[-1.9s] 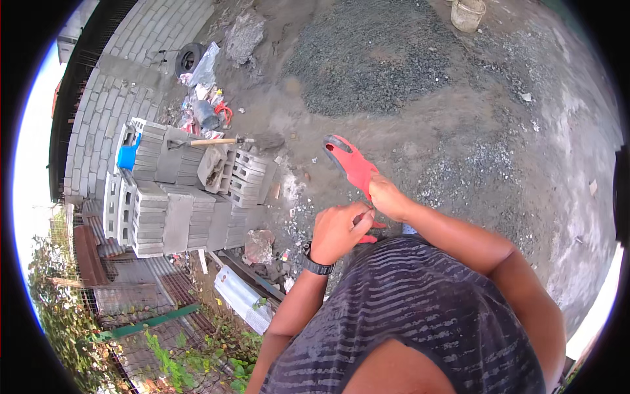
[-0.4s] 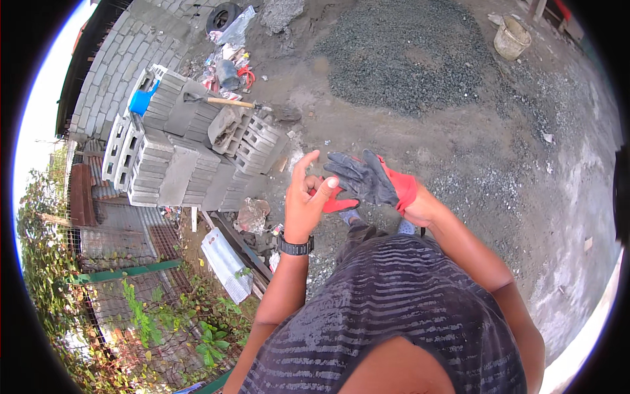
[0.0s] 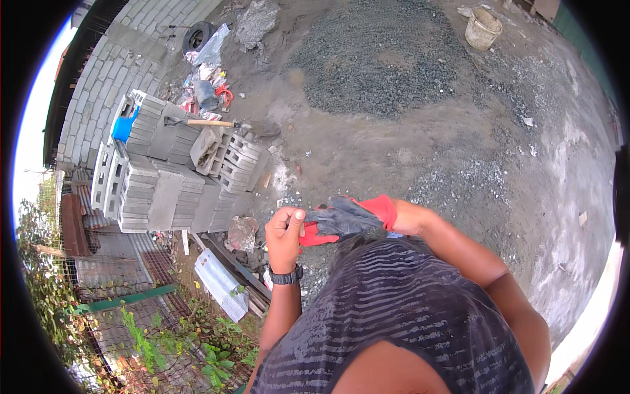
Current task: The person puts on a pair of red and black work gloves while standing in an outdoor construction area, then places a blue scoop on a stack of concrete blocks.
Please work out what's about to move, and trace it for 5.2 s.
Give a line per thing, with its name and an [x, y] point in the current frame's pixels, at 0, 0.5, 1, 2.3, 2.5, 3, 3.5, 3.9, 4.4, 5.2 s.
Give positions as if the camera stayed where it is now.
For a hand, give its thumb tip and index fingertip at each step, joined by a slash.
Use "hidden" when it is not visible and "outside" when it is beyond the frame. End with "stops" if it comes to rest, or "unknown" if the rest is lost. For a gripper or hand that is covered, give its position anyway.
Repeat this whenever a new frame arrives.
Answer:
red and black work glove: [317, 235] [349, 220] [367, 236] [273, 223] [261, 216] [244, 214] [228, 212] [221, 213] [212, 213] [223, 207]
left hand: [301, 210]/[305, 214] [357, 229]/[339, 220] [369, 209]/[360, 209] [274, 208]/[271, 211] [259, 206]/[255, 210] [229, 192]/[228, 194] [225, 197]/[225, 205] [205, 181]/[206, 186] [201, 196]/[205, 200] [217, 189]/[215, 195]
right hand: [358, 217]/[343, 214] [353, 180]/[339, 176] [360, 174]/[355, 179] [291, 207]/[300, 200] [272, 201]/[263, 187] [237, 184]/[228, 171] [247, 195]/[256, 190] [207, 181]/[207, 175] [175, 163]/[172, 182] [188, 151]/[185, 152]

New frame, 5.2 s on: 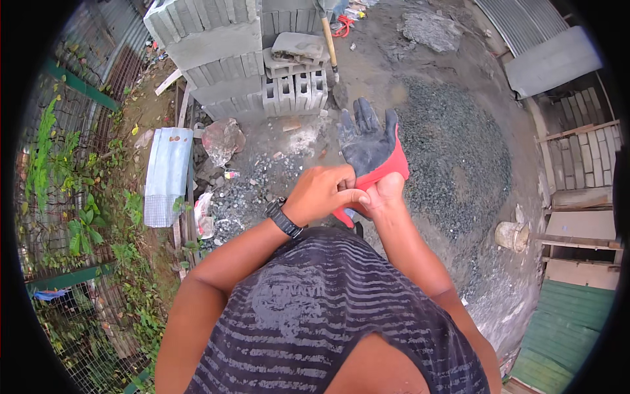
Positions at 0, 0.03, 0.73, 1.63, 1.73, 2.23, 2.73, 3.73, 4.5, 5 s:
red and black work glove: [345, 217] [347, 217] [340, 218] [321, 196] [322, 190] [352, 206] [348, 195] [309, 138] [355, 143] [340, 85]
left hand: [364, 198]/[345, 189] [365, 197]/[346, 188] [366, 192]/[355, 193] [332, 176]/[317, 174] [329, 169]/[315, 167] [364, 181]/[351, 178] [367, 174]/[350, 168] [363, 166]/[361, 142] [360, 130]/[350, 126] [380, 95]/[379, 90]
right hand: [397, 127]/[377, 104] [398, 125]/[379, 103] [348, 118]/[350, 102] [315, 168]/[325, 141] [322, 157]/[335, 137] [346, 128]/[345, 124] [391, 101]/[372, 89] [325, 152]/[333, 133] [330, 147]/[328, 119] [325, 111]/[317, 94]

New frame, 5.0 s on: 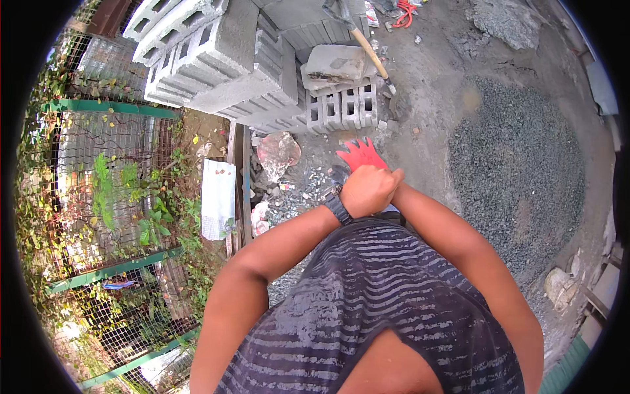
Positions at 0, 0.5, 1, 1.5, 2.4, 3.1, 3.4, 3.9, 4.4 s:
red and black work glove: [339, 175] [289, 100] [177, 67] [194, 67] [193, 65] [187, 75] [186, 74] [185, 79] [189, 73]
left hand: [392, 185]/[393, 178] [285, 74]/[278, 80] [162, 45]/[164, 53] [189, 37]/[187, 46] [188, 39]/[185, 49] [179, 46]/[177, 56] stops
right hand: [347, 173]/[338, 152] [308, 62]/[306, 62] [217, 59]/[210, 22] [232, 22]/[231, 16] outside outside outside outside outside

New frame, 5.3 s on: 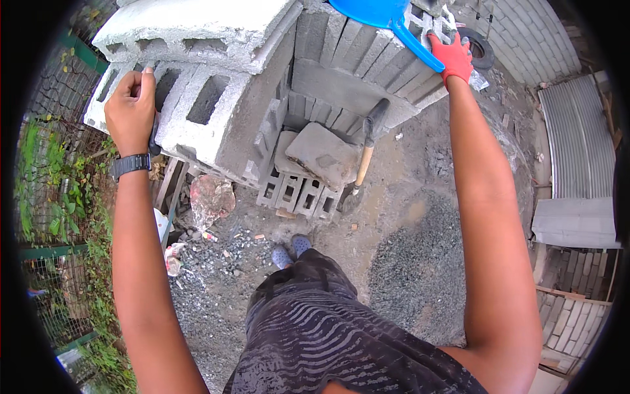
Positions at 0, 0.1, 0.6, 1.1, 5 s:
red and black work glove: [155, 133] [155, 133] [154, 133] [152, 145] [148, 149]
right hand: [428, 34]/[460, 32] [430, 34]/[460, 33] [440, 32]/[472, 31] [445, 32]/[456, 39] [431, 36]/[439, 47]

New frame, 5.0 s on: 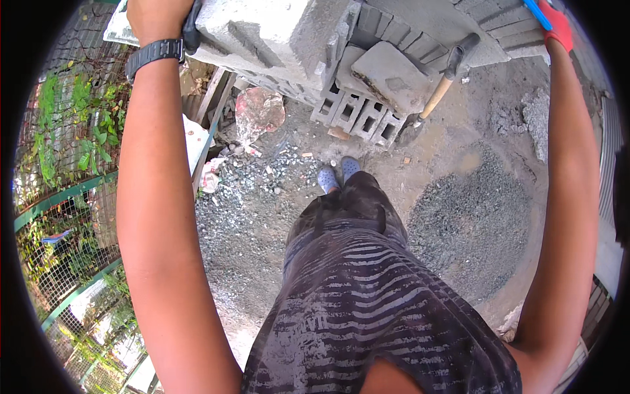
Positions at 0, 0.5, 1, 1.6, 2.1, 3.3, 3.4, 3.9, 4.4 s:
wooden-handled shovel: [437, 96] [437, 96] [437, 96] [462, 129] [466, 135] [472, 84] stops
red and black work glove: [192, 30] [209, 9] [197, 11] [214, 8] outside stops
right hand: outside/[541, 11] [570, 80]/[569, 72] [452, 63]/[446, 37] [493, 104]/[495, 90] [504, 136]/[513, 117] [515, 66]/[529, 47] [514, 67]/[526, 45] [513, 63]/[527, 44] [509, 60]/[523, 41]

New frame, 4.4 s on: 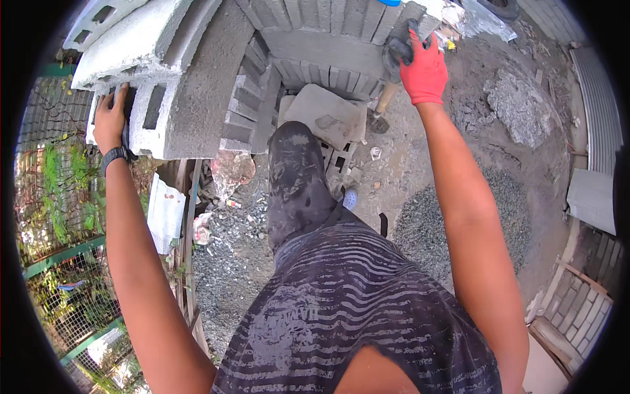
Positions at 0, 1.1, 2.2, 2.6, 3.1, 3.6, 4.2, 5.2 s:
wooden-handled shovel: [386, 98] [387, 97] [413, 105] [398, 100] [396, 100] [391, 105] [387, 96] [389, 97]
left hand: [121, 92]/[106, 98] [123, 87]/[114, 93] [126, 85]/[114, 91] [124, 87]/[113, 93] [123, 87]/[112, 93] [122, 87]/[112, 92] [122, 89]/[113, 94] [128, 85]/[94, 84]
right hand: [402, 56]/[407, 28] [404, 56]/[411, 29] [446, 80]/[459, 78] [421, 65]/[434, 56] [418, 68]/[432, 60] [404, 78]/[420, 68] [403, 56]/[421, 52] [400, 60]/[417, 53]

